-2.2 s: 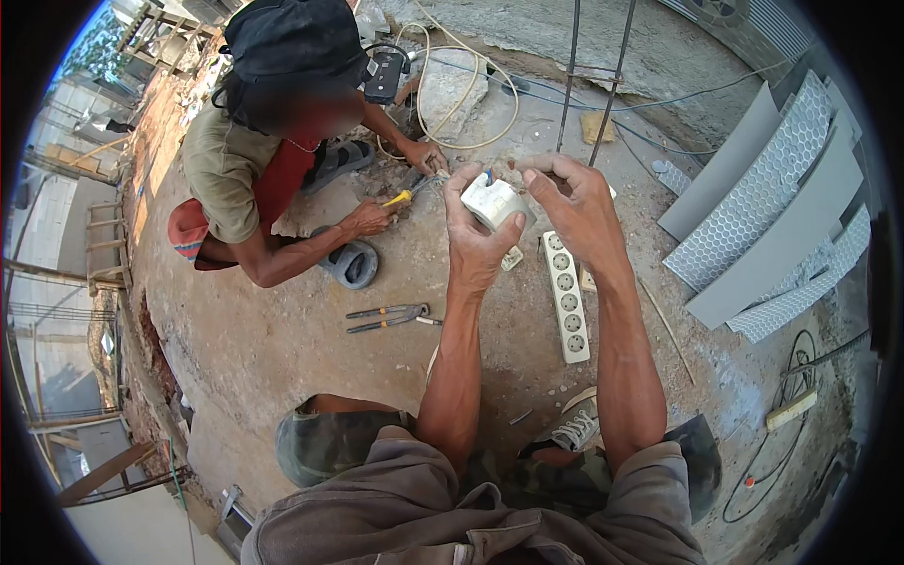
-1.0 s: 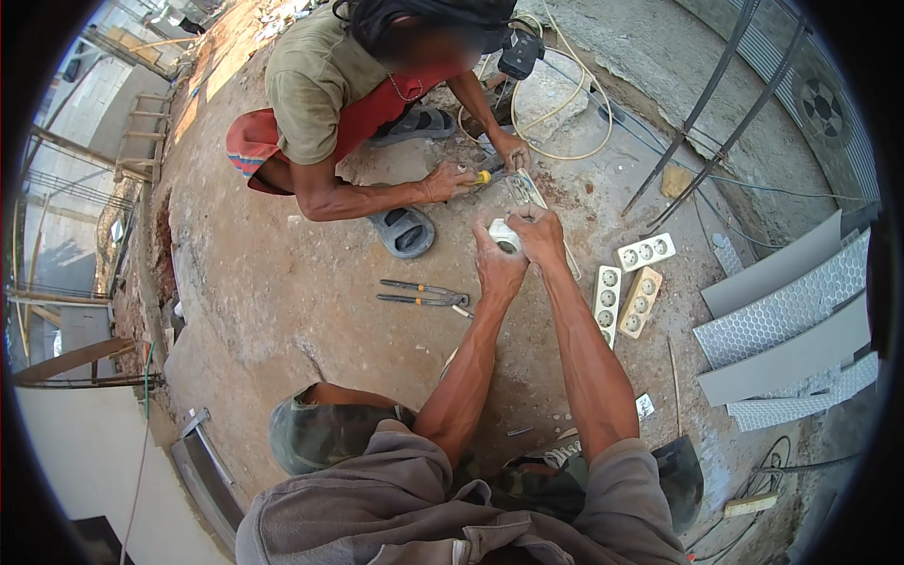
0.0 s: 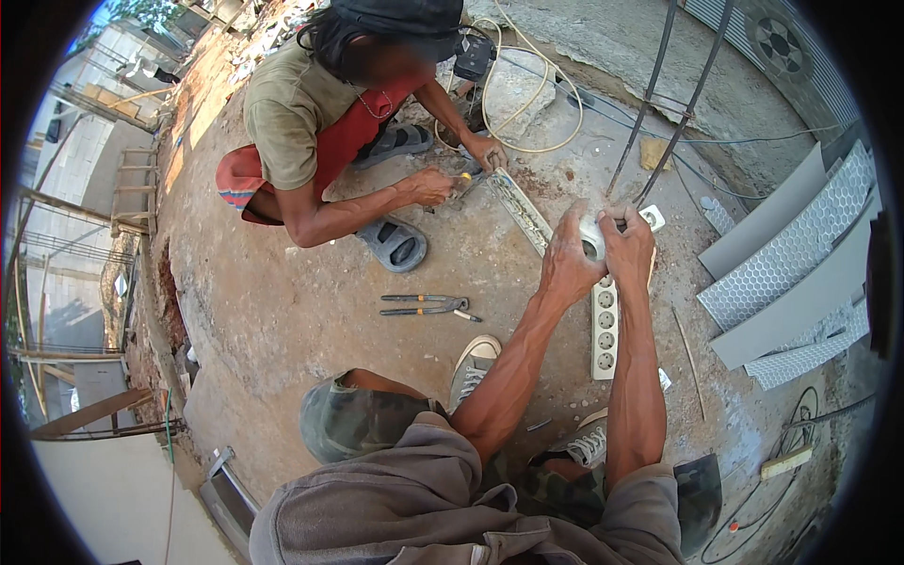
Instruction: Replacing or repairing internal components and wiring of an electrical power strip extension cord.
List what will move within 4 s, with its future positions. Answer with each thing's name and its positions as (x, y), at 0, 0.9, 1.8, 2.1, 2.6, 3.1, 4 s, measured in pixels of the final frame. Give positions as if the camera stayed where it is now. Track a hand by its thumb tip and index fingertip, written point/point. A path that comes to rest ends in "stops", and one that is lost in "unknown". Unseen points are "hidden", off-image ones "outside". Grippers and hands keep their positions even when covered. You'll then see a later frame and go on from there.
white square single socket outlet: (592, 237) (532, 238) (593, 283) (594, 264) (594, 232) (588, 197) (620, 200)
left hand: (614, 253)/(579, 204) (545, 237)/(539, 227) (601, 257)/(602, 263) (594, 237)/(592, 242) (601, 211)/(594, 201) (540, 165)/(558, 156) (595, 182)/(595, 153)
right hand: (601, 217)/(605, 218) (545, 219)/(546, 217) (604, 250)/(604, 254) (602, 232)/(601, 235) (615, 211)/(615, 208) (626, 198)/(619, 177) (671, 192)/(633, 182)

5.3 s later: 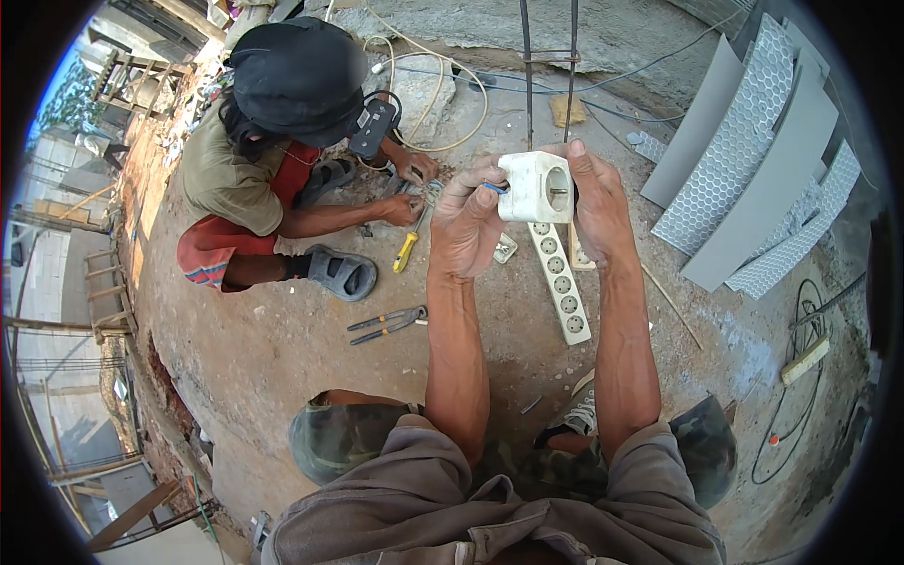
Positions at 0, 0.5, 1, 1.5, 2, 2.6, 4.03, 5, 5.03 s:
white square single socket outlet: (537, 188) (511, 201) (496, 188) (487, 174) (472, 179) (477, 172) (488, 163) (491, 176) (490, 176)
left hand: (485, 196)/(494, 176) (477, 200)/(491, 189) (459, 190)/(467, 174) (448, 183)/(452, 159) (440, 197)/(454, 176) (423, 177)/(434, 158) (472, 173)/(456, 136) (476, 183)/(465, 137) (476, 184)/(464, 138)
right hand: (578, 139)/(536, 158) (504, 210)/(529, 181) (494, 222)/(511, 168) (491, 215)/(504, 139) (483, 224)/(485, 143) (470, 213)/(487, 136) (474, 193)/(503, 129) (512, 154)/(505, 150) (510, 154)/(503, 150)

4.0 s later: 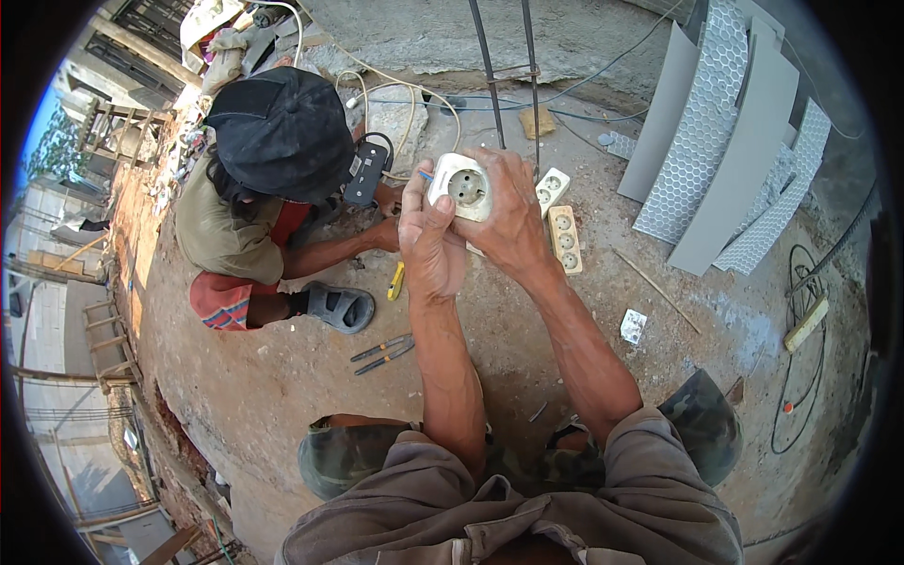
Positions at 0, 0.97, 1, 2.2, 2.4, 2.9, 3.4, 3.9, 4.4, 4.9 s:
white square single socket outlet: (462, 186) (466, 198) (465, 199) (457, 198) (455, 196) (454, 200) (427, 192) (440, 198) stops
left hand: (447, 198)/(430, 164) (451, 207)/(438, 164) (452, 208)/(437, 165) (434, 200)/(427, 165) (434, 200)/(424, 165) (432, 204)/(423, 168) (394, 198)/(404, 170) (405, 200)/(411, 172) (414, 199)/(415, 171) (426, 198)/(419, 172)
right hand: (452, 216)/(472, 152) (482, 176)/(476, 171) (480, 176)/(475, 171) (474, 169)/(476, 175) (474, 169)/(475, 175) (472, 175)/(476, 182) (506, 153)/(499, 157) (489, 168)/(486, 170) (486, 170)/(483, 172) (476, 177)/(473, 178)

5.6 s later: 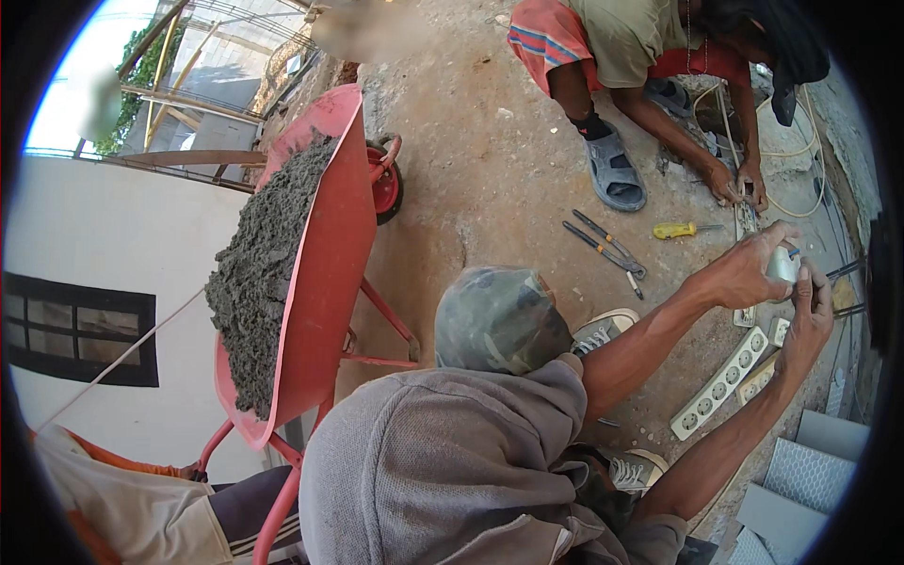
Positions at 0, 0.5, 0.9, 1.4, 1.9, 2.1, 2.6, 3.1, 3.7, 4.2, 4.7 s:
white square single socket outlet: (781, 266) (837, 231) (819, 210) (823, 316) (827, 356) (821, 328) (831, 316) (838, 330) (834, 292) (835, 327) (845, 377)
left hand: (785, 292)/(792, 236) (835, 248)/(860, 203) (827, 250)/(842, 177) (832, 299)/(835, 282) (834, 329)/(840, 343) (825, 292)/(831, 312) (836, 269)/(840, 295) (851, 275)/(851, 282) (841, 239)/(847, 252) (830, 276)/(846, 300) (860, 338)/(859, 366)
right hand: (811, 271)/(808, 262) (850, 213)/(841, 200) (842, 212)/(833, 206) (854, 313)/(850, 310) (851, 374)/(851, 365) (845, 347)/(844, 339) (848, 350)/(850, 334) (854, 356)/(853, 345) (862, 336)/(853, 319) (848, 388)/(850, 375) unknown

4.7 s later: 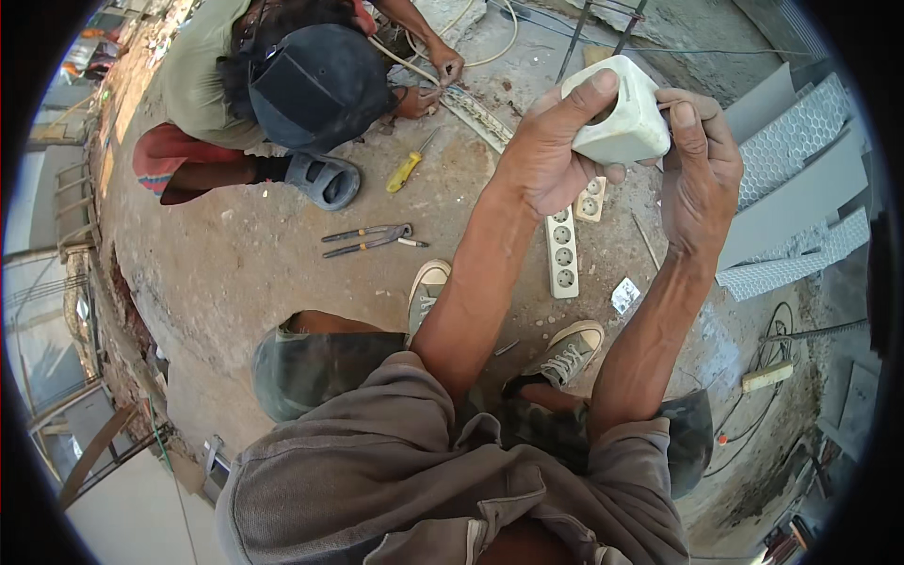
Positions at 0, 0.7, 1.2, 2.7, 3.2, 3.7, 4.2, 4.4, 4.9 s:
white square single socket outlet: (617, 112) (569, 93) (580, 92) (508, 138) (464, 164) (515, 154) (531, 179) (531, 183) (509, 178)
left hand: (589, 67)/(629, 84) (605, 88)/(561, 41) (593, 78)/(562, 40) (495, 133)/(510, 121) (456, 163)/(464, 152) (516, 153)/(518, 139) (538, 179)/(535, 166) (530, 185)/(533, 173) (515, 184)/(501, 165)
right hand: (681, 104)/(658, 96) (638, 61)/(621, 75) (632, 59)/(608, 62) (540, 112)/(531, 110) (551, 143)/(542, 138) (544, 136)/(538, 133) (549, 154)/(546, 157) (547, 158)/(542, 162) (533, 153)/(521, 153)

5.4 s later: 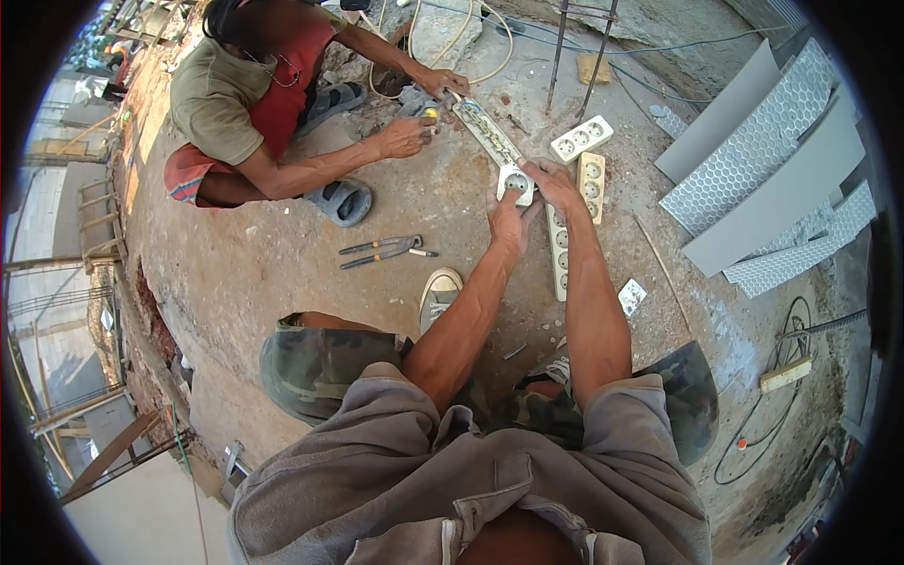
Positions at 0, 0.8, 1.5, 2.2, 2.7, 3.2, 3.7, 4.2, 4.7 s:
white square single socket outlet: (516, 185) (444, 172) (466, 183) (501, 171) (498, 170) (501, 189) (505, 200) (509, 207) (491, 200)
left hand: (519, 187)/(518, 178) (447, 171)/(446, 168) (470, 179)/(470, 178) (500, 173)/(502, 170) (473, 161)/(498, 160) (487, 167)/(499, 167) (498, 172)/(506, 175) (490, 181)/(499, 185) (477, 177)/(490, 183)
right hand: (523, 161)/(521, 166) (515, 170)/(516, 171) (518, 173)/(519, 179) (513, 170)/(517, 169) (513, 169)/(513, 170) (514, 187)/(514, 178) (511, 197)/(519, 180) (510, 211)/(515, 195) (501, 200)/(507, 187)

